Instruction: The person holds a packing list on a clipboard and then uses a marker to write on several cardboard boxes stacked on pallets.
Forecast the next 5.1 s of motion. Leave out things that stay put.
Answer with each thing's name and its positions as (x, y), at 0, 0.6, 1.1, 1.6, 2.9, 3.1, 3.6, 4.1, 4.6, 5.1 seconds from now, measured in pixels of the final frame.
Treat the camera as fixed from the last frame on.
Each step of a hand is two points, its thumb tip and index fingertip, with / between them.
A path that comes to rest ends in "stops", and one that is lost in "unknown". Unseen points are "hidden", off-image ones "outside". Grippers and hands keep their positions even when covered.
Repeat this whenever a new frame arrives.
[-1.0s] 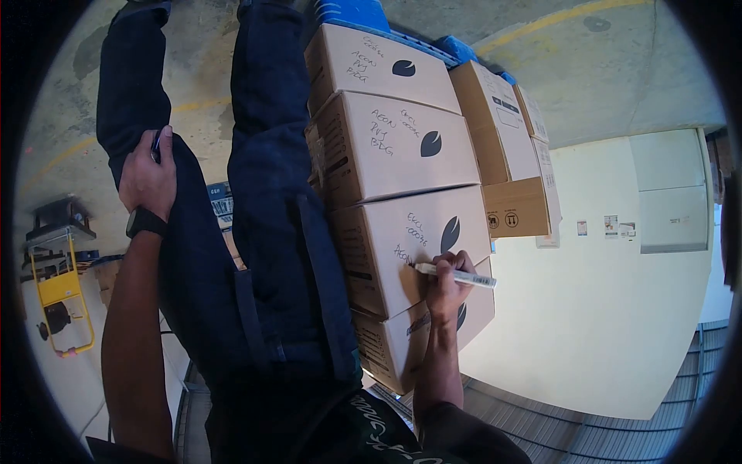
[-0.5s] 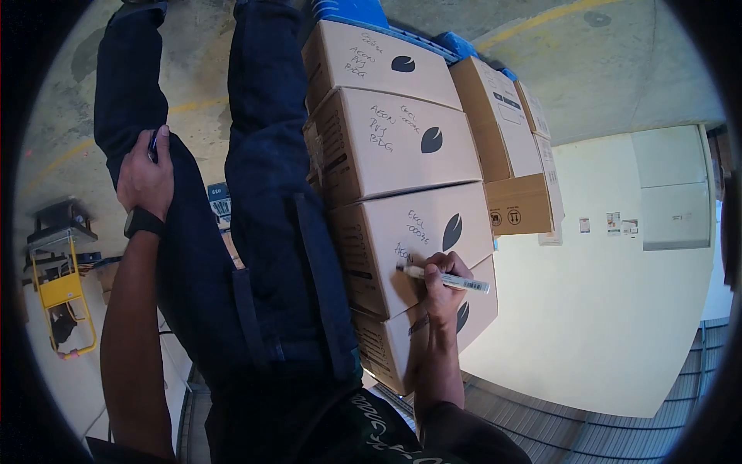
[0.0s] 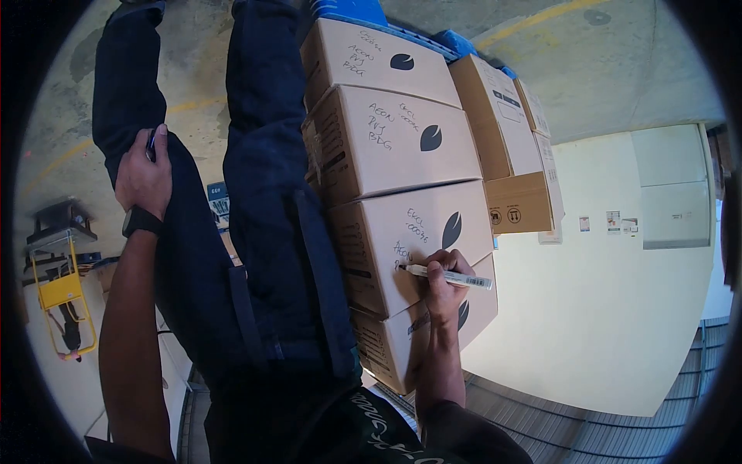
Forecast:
white marker pen: (449, 276) (451, 282) (443, 290) (447, 292) (509, 311) (515, 313) (510, 287) (513, 287) stops
dark marker cap: (151, 143) (151, 144) (151, 143) (151, 143) hidden hidden hidden (126, 447) (127, 462) (126, 460)
left hand: (163, 127)/(150, 131) (164, 126)/(149, 129) (163, 126)/(151, 131) (163, 126)/(150, 131) (75, 204)/(86, 184) unknown
right hand: (432, 263)/(443, 276) (435, 269)/(445, 281) (424, 279)/(437, 291) (431, 280)/(442, 291) (511, 300)/(506, 300) (516, 304)/(513, 304) (507, 286)/(505, 283) stops

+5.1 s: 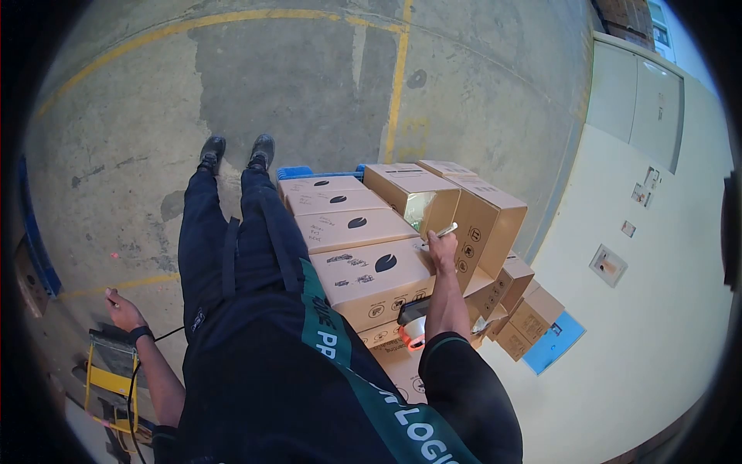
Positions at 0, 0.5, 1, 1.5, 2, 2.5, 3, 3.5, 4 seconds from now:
dark marker cap: (110, 300) (113, 301) (116, 295) (116, 293) (119, 293) (124, 295) (125, 291) (124, 287) (124, 278)
left hand: (108, 289)/(111, 290) (110, 289)/(112, 289) (113, 283)/(116, 283) (113, 282)/(116, 281) (115, 280)/(119, 278) (120, 283)/(124, 282) (121, 281)/(126, 280) (122, 277)/(126, 276) (122, 269)/(125, 267)

